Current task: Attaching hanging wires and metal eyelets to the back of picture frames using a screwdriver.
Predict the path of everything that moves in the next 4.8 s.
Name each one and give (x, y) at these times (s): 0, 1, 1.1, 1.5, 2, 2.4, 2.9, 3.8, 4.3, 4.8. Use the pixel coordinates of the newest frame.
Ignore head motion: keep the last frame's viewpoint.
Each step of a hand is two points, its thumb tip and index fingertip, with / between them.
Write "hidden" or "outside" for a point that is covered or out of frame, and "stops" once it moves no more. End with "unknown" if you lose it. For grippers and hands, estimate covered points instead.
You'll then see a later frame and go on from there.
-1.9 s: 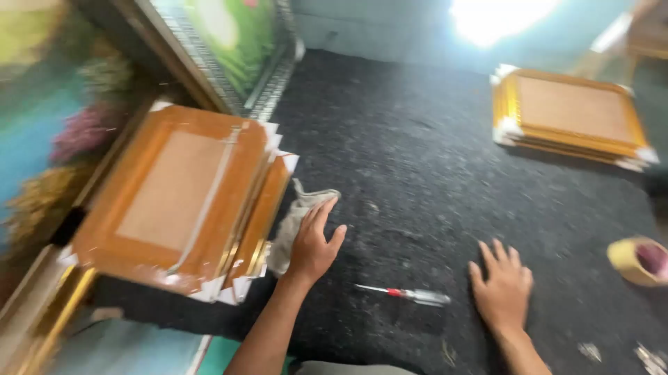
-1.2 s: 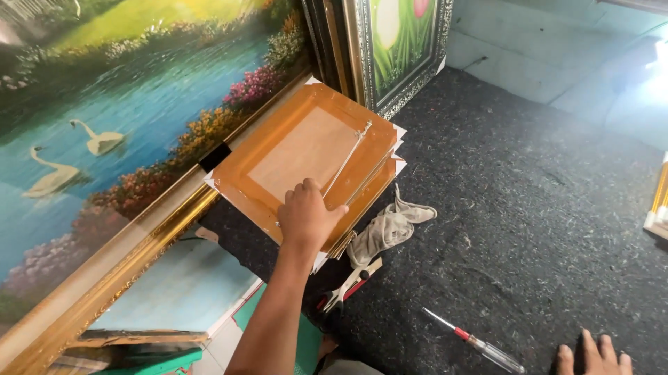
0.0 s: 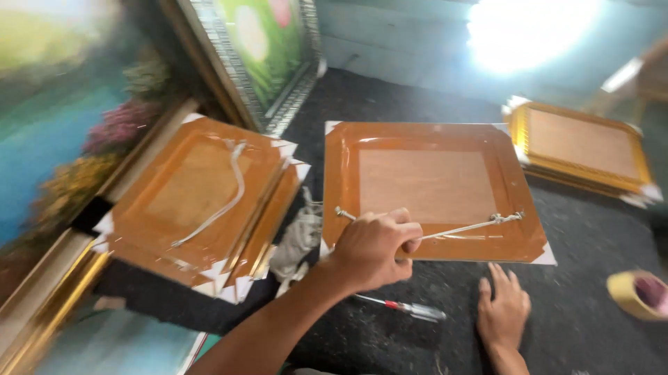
brown-backed picture frame: (430, 190) (421, 226) (419, 227) (421, 226) (421, 226) stops
white hanging cord: (428, 236) (418, 255) (418, 255) (418, 255) (418, 255) (417, 245) stops
left hand: (400, 260)/(403, 255) (391, 277)/(387, 241) (389, 280)/(387, 239) (370, 270)/(351, 227) (369, 269)/(357, 228) (369, 247)/(358, 224) (456, 265)/(457, 262) (452, 264)/(450, 260) (453, 266)/(453, 264) (454, 268)/(455, 264)
right hand: (484, 282)/(491, 265) (495, 287)/(499, 275) (494, 287)/(497, 276) (425, 332)/(433, 298) (468, 290)/(469, 274) (465, 268)/(468, 267) stops

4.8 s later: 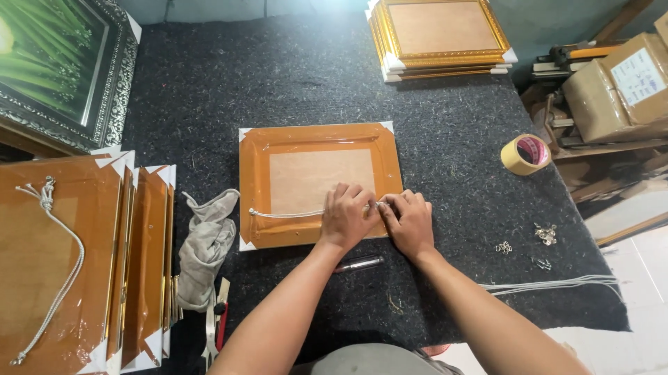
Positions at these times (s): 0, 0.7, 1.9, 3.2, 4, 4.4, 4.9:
left hand: (371, 210)/(370, 207) (373, 209)/(369, 201) (370, 209)/(370, 193) (373, 209)/(377, 204) stops
right hand: (380, 205)/(384, 203) (382, 206)/(384, 203) (385, 209)/(385, 203) (387, 211)/(391, 204) (387, 211)/(386, 203) (394, 209)/(396, 204) (391, 212)/(396, 210)

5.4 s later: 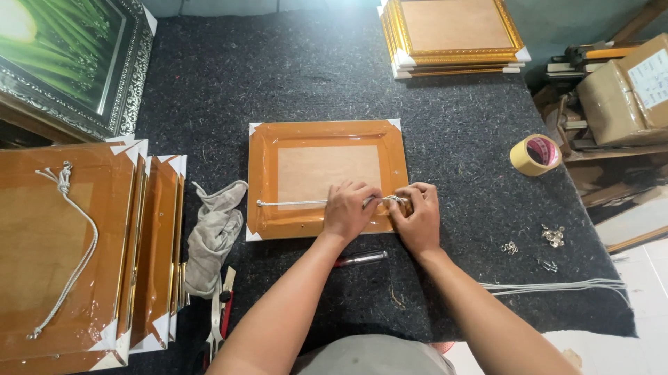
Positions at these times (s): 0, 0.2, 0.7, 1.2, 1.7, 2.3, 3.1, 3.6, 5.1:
right hand: (393, 202)/(398, 194) (399, 204)/(402, 198) (395, 204)/(402, 203) (391, 200)/(398, 196) (401, 196)/(421, 195) (400, 196)/(398, 193) stops

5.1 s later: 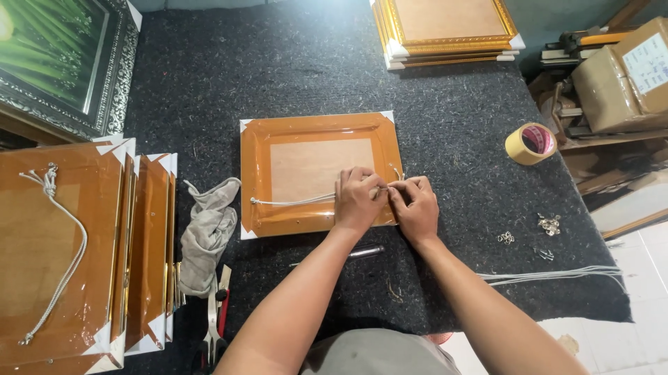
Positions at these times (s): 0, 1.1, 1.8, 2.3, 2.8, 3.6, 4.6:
white hanging cord: (324, 197) (323, 196) (323, 196) (323, 196) (327, 195) (325, 200) (347, 205)
left hand: (381, 193)/(380, 191) (384, 198)/(380, 189) (386, 188)/(382, 187) (364, 168)/(360, 173) (370, 172)/(368, 174) (389, 182)/(386, 178) (265, 235)/(262, 228)
right hand: (392, 190)/(391, 186) (391, 189)/(391, 186) (391, 189)/(391, 187) (385, 194)/(386, 184) (422, 190)/(420, 188) (416, 185)/(426, 175) (424, 190)/(423, 175)

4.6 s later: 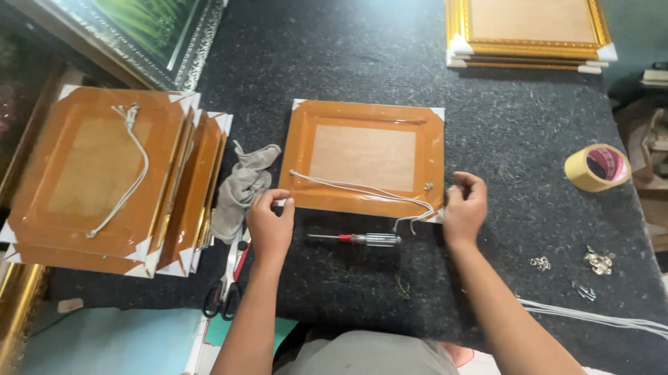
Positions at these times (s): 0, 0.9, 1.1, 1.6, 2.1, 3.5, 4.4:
white hanging cord: (374, 192) (370, 192) (365, 192) (375, 193) (378, 193) (309, 138) (486, 200)
left hand: (290, 201)/(288, 194) (277, 183)/(279, 165) (274, 183)/(279, 164) (274, 183)/(277, 165) (279, 183)/(283, 169) (280, 130)/(289, 130) (393, 179)/(394, 193)
right hand: (456, 193)/(458, 177) (288, 178)/(300, 168) (281, 177)/(295, 167) (280, 175)/(298, 165) (284, 170)/(303, 162) (405, 161)/(412, 148) (619, 230)/(613, 234)

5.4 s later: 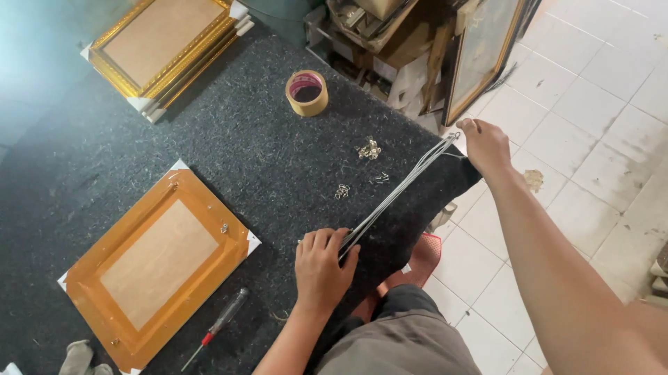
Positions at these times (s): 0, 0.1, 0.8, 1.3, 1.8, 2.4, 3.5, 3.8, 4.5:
white hanging cord: (397, 192) (393, 193) (370, 216) stops
screwdriver with clear and red handle: (215, 329) (215, 329) (221, 326) (212, 332) (219, 326) (275, 204) (244, 202) (234, 202) (190, 220)
left hand: (356, 246)/(346, 232) (356, 250)/(339, 227) (224, 333)/(197, 321) (189, 362)/(185, 359) (192, 355)/(193, 354) (209, 266)/(177, 244) (227, 261)/(204, 247) stops
right hand: (465, 124)/(461, 127) (469, 117)/(465, 117) (228, 258)/(221, 253) (204, 350)/(188, 342) (210, 348)/(194, 336) (281, 195)/(283, 198) (232, 189)/(251, 182) (219, 194)/(234, 177) (154, 215)/(182, 211)

